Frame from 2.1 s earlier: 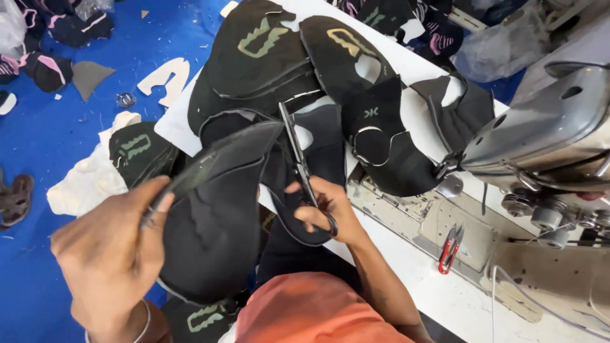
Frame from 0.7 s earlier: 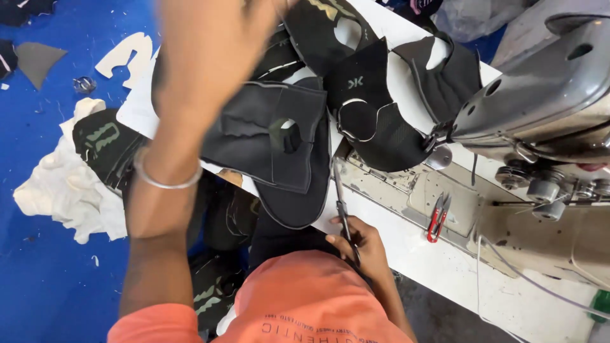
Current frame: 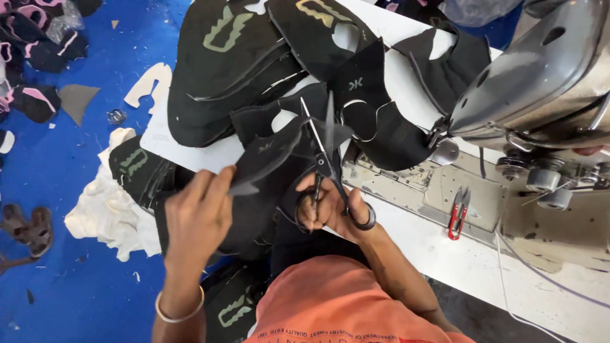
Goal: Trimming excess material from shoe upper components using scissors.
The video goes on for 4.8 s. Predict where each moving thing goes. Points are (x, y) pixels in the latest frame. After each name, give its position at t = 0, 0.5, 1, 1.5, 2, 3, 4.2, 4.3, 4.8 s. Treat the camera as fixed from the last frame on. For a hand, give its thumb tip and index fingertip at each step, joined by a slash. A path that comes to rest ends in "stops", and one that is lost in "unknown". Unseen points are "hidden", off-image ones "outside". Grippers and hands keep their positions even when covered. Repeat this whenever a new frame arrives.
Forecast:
black-handled scissors: (324, 167) (343, 203) (347, 212) (304, 176) (300, 182) (345, 166) (329, 143) (329, 139) (325, 136)
black shoe upper: (262, 186) (226, 63) (226, 63) (226, 63) (226, 63) (226, 63) hidden hidden hidden
black shoe upper: (291, 112) (291, 112) (305, 184) (306, 192) (296, 188) (310, 190) (219, 45) stops
black shoe upper: (322, 29) (322, 29) (322, 29) (322, 29) (322, 29) (322, 29) (322, 29) (343, 12) outside
left hand: (227, 189)/(231, 167) (253, 60)/(201, 0) (275, 167)/(265, 148) (267, 170)/(260, 162) (255, 167)/(249, 162) (313, 167)/(288, 145) outside (352, 32)/outside outside
right hand: (362, 195)/(298, 192) (331, 232)/(333, 219) (342, 240)/(341, 228) (300, 196)/(304, 196) (297, 206)/(308, 204) (337, 176)/(346, 182) (318, 162)/(334, 167) stops

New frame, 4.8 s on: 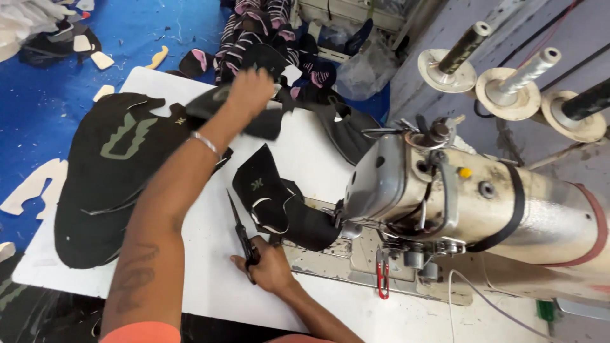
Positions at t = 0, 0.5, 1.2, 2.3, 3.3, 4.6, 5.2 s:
black-handled scissors: (241, 232) (241, 229) (308, 337) (167, 308) outside (266, 307) (278, 327)
black shoe upper: (238, 110) (221, 80) outside outside (62, 322) (205, 221) (156, 249)
black shoe upper: (348, 129) (270, 198) (144, 311) (133, 283) outside (207, 338) (207, 338)
left hand: (260, 89)/(261, 85) (190, 18)/(188, 9) outside outside (38, 329)/(61, 292) (202, 254)/(179, 252) (132, 291)/(109, 264)
right hand: (231, 261)/(253, 259) (232, 257)/(251, 247) outside (156, 324)/(174, 329) outside (276, 330)/(252, 326) outside

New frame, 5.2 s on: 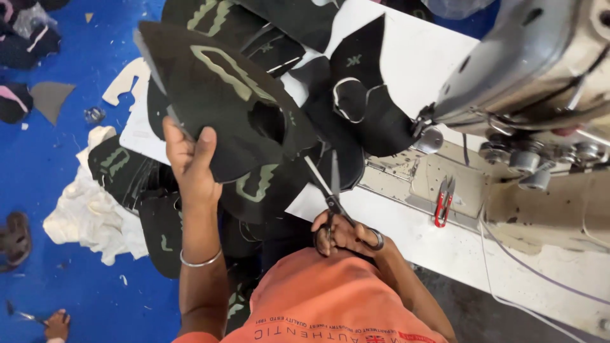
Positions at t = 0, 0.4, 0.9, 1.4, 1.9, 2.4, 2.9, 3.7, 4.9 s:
black-handled scissors: (334, 203) (326, 168) (333, 170) (318, 195) (315, 183) (297, 174) (286, 175) (278, 183) (340, 159)
black shoe upper: (229, 100) (222, 116) (216, 77) (229, 33) (217, 33) (217, 33) (217, 33) (217, 33) hidden
black shoe upper: (262, 186) (262, 186) (262, 186) (262, 186) (262, 186) (271, 181) (264, 188) (249, 183) (205, 22)
black shoe upper: (329, 133) (329, 133) (329, 133) (329, 133) (329, 133) (329, 133) (329, 133) (329, 133) (317, 81)
left hand: (209, 130)/(189, 102) (185, 157)/(169, 143) (171, 160)/(142, 141) (262, 18)/outside (249, 154)/(228, 134) (245, 164)/(235, 159) (235, 168)/(227, 163) (217, 165)/(210, 161) (291, 86)/(283, 76)
right hand: (360, 227)/(315, 224) (333, 192)/(311, 188) (331, 195)/(319, 194) (314, 223)/(312, 217) (333, 183)/(300, 202) (298, 186)/(288, 194) (292, 178)/(276, 194) (287, 189)/(269, 205) (325, 178)/(334, 180)

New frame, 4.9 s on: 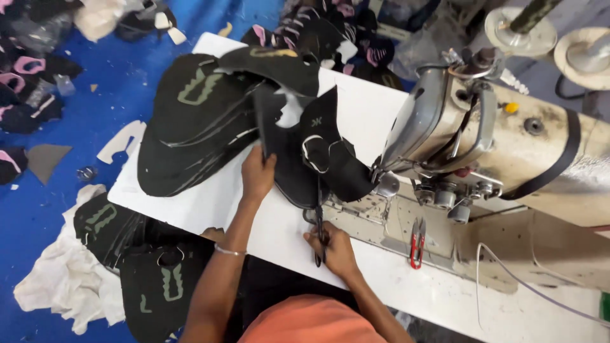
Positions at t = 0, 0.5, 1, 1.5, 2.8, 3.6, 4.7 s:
black-handled scissors: (319, 217) (318, 225) (316, 235) (284, 269) (253, 247) (276, 236) (263, 225)
black shoe upper: (291, 152) (244, 198) (193, 250) (135, 307) (36, 245) hidden (194, 111)
black shoe upper: (272, 65) (244, 98) (210, 139) (169, 188) (169, 188) (184, 182) (185, 187)
right hand: (306, 237)/(315, 237) (307, 242)/(313, 238) (312, 263)/(311, 253) (288, 294)/(285, 283) (260, 274)/(266, 275) (277, 260)/(278, 254) (269, 247)/(269, 244)

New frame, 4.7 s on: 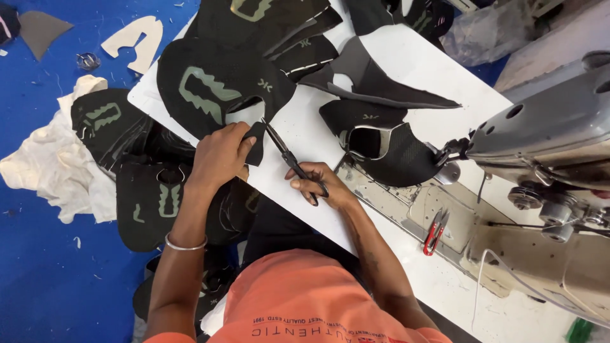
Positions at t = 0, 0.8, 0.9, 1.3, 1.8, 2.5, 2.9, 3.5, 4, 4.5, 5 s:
black-handled scissors: (289, 158) (306, 115) (303, 111) (301, 104) (302, 107) (303, 115) (302, 109) (313, 141) (334, 209) (269, 191) (265, 191)
black shoe upper: (217, 91) (212, 86) (209, 85) (208, 82) (168, 92) stops
black shoe upper: (376, 81) (376, 81) (376, 81) (376, 81) (396, 71) (396, 37) (348, 94) (280, 175) (213, 253) (215, 247) (209, 257)
black shoe upper: (372, 13) (372, 13) (372, 13) (372, 13) (372, 13) hidden hidden hidden (259, 74) stops
left hand: (253, 138)/(245, 134) (252, 146)/(243, 142) (252, 146)/(242, 142) (262, 145)/(246, 144) (343, 62)/(348, 25) (384, 6)/outside unknown
right hand: (291, 183)/(289, 180) (302, 127)/(299, 140) (298, 121)/(295, 133) (293, 120)/(288, 119) (291, 116)/(288, 112) (286, 120)/(290, 115) (288, 120)/(291, 113) (297, 143)/(299, 141) (338, 234)/(331, 222) (274, 219)/(266, 204) (274, 222)/(266, 207)

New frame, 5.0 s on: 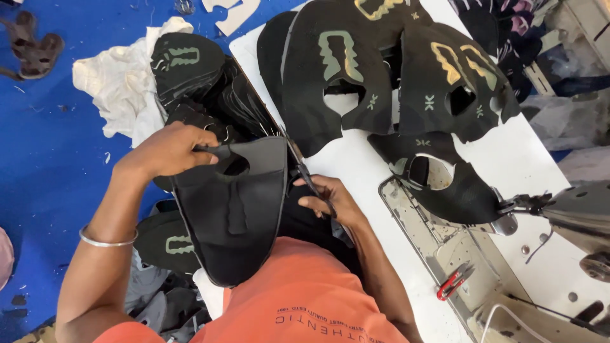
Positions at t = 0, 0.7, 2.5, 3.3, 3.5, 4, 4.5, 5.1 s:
black-handled scissors: (304, 173) (312, 183) (375, 216) (346, 161) (351, 165) (349, 155) (384, 161) (392, 139)
black shoe upper: (232, 208) (269, 173) outside outside stops
black shoe upper: (335, 74) (335, 74) (335, 74) (324, 65) (324, 68) (323, 71) (311, 76) (306, 61)
left hand: (213, 160)/(214, 146) (266, 148)/(262, 144) outside (289, 109)/(279, 117) (288, 115)/(280, 121) (285, 119)/(278, 125) (274, 114)/(265, 116) (269, 93)/(259, 94)
right hand: (301, 203)/(297, 188) (322, 228)/(294, 198) (357, 232)/(364, 218) (335, 191)/(339, 171) (334, 194)/(349, 171) (333, 174)/(352, 159) (379, 177)/(363, 173) (386, 142)/(369, 142)

